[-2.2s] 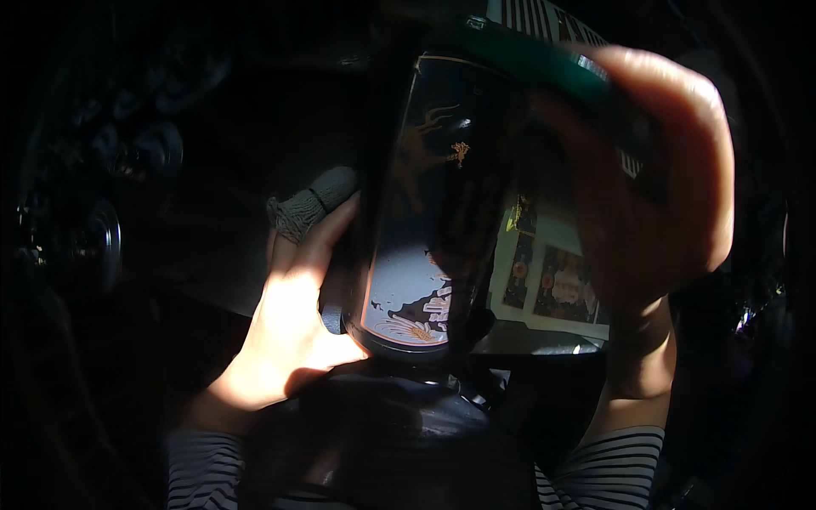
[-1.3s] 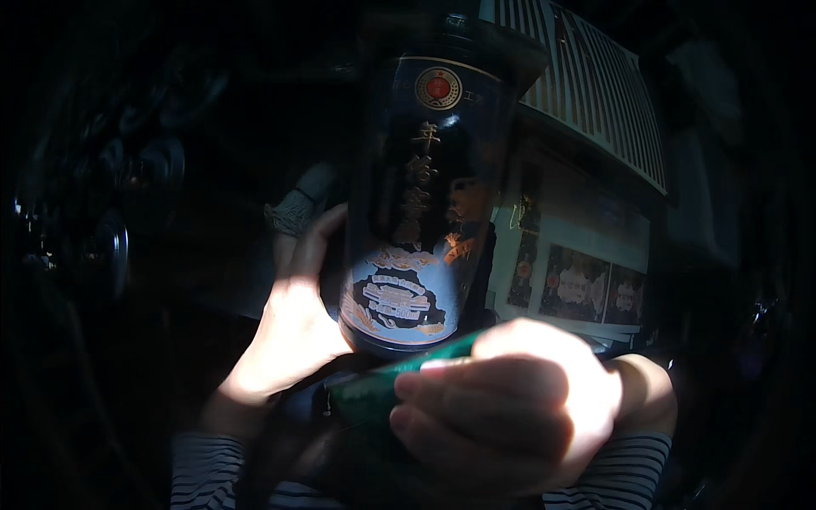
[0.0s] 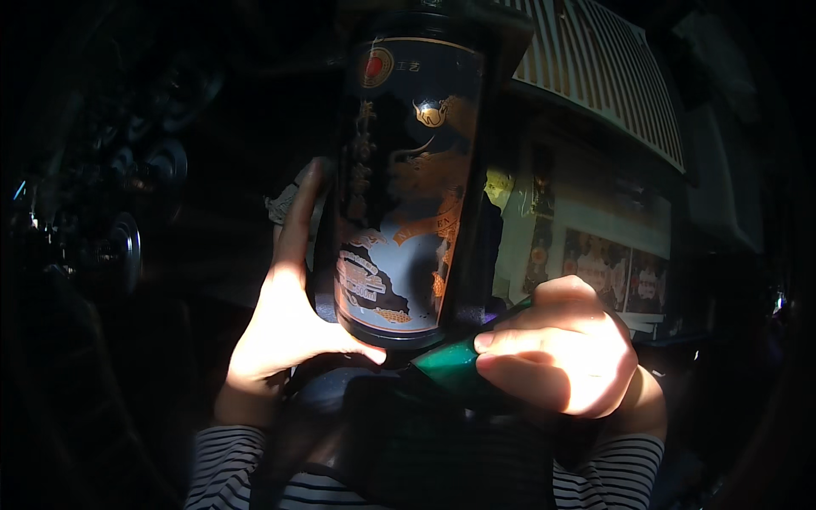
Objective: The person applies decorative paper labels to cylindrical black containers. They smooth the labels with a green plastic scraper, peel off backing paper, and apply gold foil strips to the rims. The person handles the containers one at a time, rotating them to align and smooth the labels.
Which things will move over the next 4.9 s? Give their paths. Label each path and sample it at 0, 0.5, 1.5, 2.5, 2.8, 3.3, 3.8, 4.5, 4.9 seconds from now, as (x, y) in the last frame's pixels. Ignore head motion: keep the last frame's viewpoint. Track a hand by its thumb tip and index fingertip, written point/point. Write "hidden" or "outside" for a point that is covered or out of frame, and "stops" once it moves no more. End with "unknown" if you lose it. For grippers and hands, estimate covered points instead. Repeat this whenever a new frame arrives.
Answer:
black cylindrical bottle with decorative label: (411, 185) (426, 183) (399, 181) (412, 184) (429, 185) (401, 187) (422, 200) (389, 191) (395, 173)
green plastic scraper: (469, 357) (584, 298) (427, 338) (536, 72) (452, 305) (520, 24) (572, 21) outside outside
left hand: (396, 337)/(319, 186) (442, 314)/(386, 151) (385, 330)/(311, 184) (399, 336)/(336, 190) (383, 297)/(345, 188) (378, 329)/(315, 157) (455, 92)/(410, 6) (379, 337)/(310, 214) (366, 309)/(327, 208)
right hand: (502, 366)/(493, 356) (575, 313)/(602, 277) (473, 278)/(464, 266) (514, 166)/(513, 106) (490, 290)/(487, 261) (528, 20)/outside (577, 35)/outside (450, 73)/(425, 1) (426, 91)/(403, 37)

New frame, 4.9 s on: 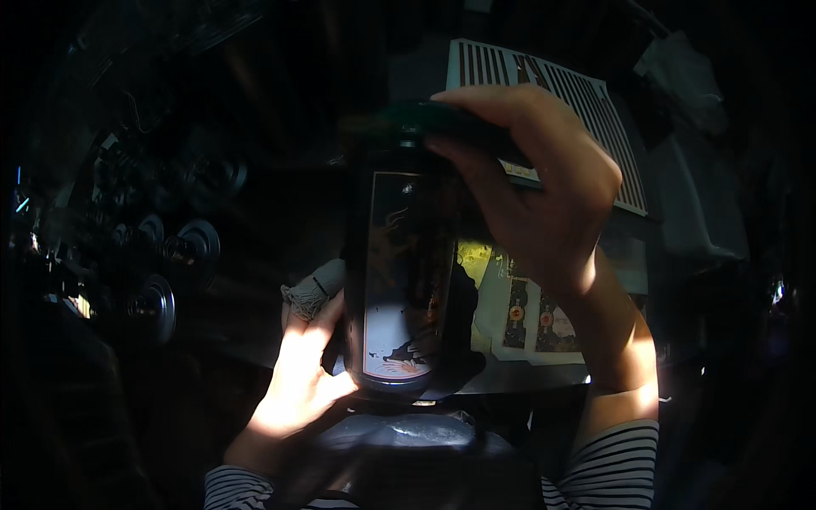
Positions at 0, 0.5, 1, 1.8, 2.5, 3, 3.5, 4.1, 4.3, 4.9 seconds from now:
black cylindrical bottle with decorative label: (404, 265) (383, 274) (375, 286) (414, 265) stops
green plastic scraper: (427, 125) (384, 422) (481, 166) (649, 276) (641, 341) (613, 431) (597, 431) (540, 273) (538, 256) (545, 253)
gold foil strip: hidden hidden hidden hidden (665, 272) (565, 398) (528, 381) (432, 195) (434, 194) (444, 197)
left hand: (381, 373)/(349, 292) (371, 362)/(352, 303) (348, 349)/(343, 301) (288, 317)/(269, 259) (616, 371)/(602, 349) (546, 416)/(531, 395) (507, 398)/(486, 386) (376, 197)/(366, 202) (381, 189)/(367, 198) (390, 191)/(372, 196)
right hand: (433, 222)/(419, 191) (411, 414)/(391, 407) (462, 227)/(488, 183) (646, 239)/(655, 223) (653, 335)/(665, 327) (568, 387)/(550, 360) (550, 366)/(539, 359) (483, 207)/(491, 201) (481, 197)/(491, 197) (484, 197)/(500, 198)

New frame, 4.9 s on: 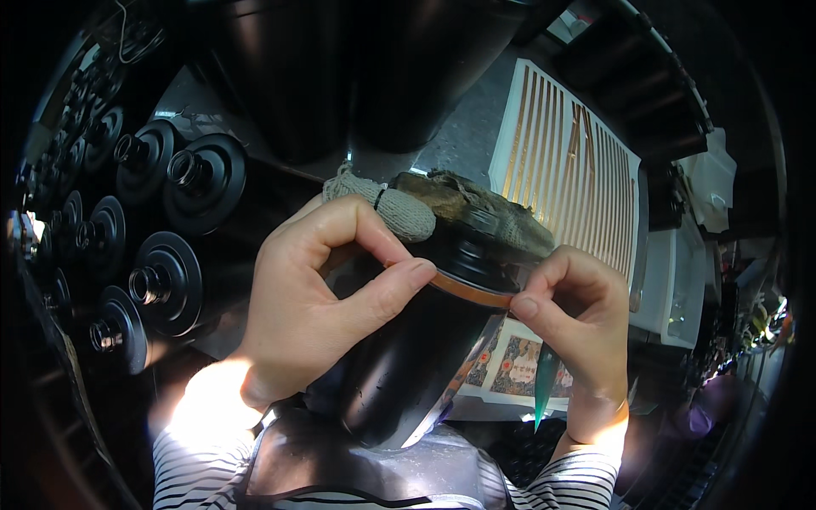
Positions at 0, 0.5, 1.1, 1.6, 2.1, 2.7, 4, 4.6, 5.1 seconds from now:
black cylindrical bottle with decorative label: (421, 344) (404, 351) (416, 335) (423, 340) (428, 336) (420, 324) (417, 345) (427, 339) (417, 330)
green plastic scraper: (546, 380) (543, 381) (539, 379) (536, 375) (549, 382) (558, 371) (541, 378) (554, 367) (561, 363)
gold foil strip: (474, 295) (473, 289) (446, 266) (492, 285) (477, 279) (470, 269) (469, 273) (486, 271) (452, 261)
left hand: (420, 275)/(395, 270) (422, 242)/(417, 176) (457, 365)/(483, 294) (447, 364)/(465, 274) (456, 374)/(414, 253) (447, 356)/(517, 307) (453, 387)/(385, 232) (463, 385)/(440, 249) (444, 358)/(511, 301)
right hand: (511, 302)/(524, 301) (513, 300)/(535, 301) (511, 298)/(534, 299) (517, 284)/(526, 296) (529, 294)/(524, 295) (561, 278)/(536, 301) (524, 297)/(527, 297) (543, 291)/(542, 291) (554, 282)/(537, 283)

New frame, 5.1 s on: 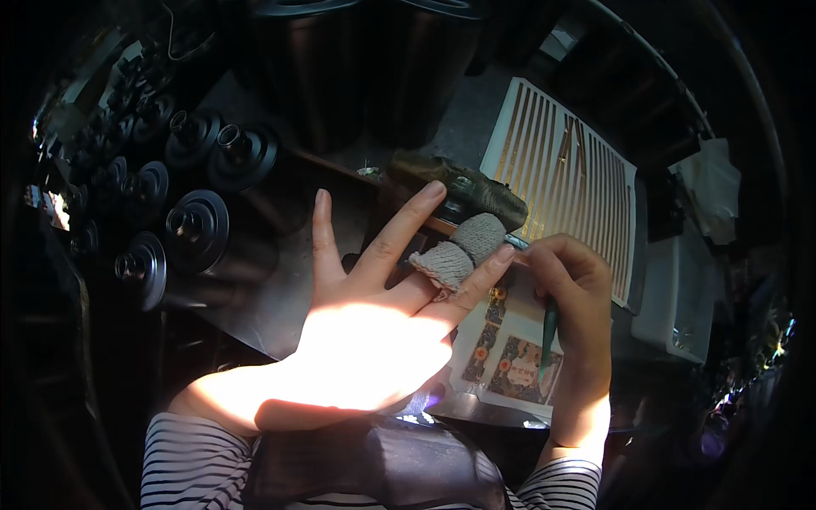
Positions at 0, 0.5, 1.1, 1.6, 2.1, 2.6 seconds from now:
black cylindrical bottle with decorative label: (411, 293) (412, 304) (421, 281) (419, 299) (426, 281) (411, 306)
green plastic scraper: (549, 334) (539, 342) (521, 342) (506, 341) (500, 342) (455, 404)
left hand: (433, 316)/(493, 258) (431, 328)/(384, 190) (443, 324)/(503, 269) (427, 320)/(387, 189) (431, 309)/(510, 266) (395, 316)/(402, 208)
right hand: (536, 250)/(523, 257) (543, 221)/(500, 249) (504, 251)/(499, 255) (483, 243)/(486, 250) (497, 252)/(496, 254) (466, 331)/(481, 281)

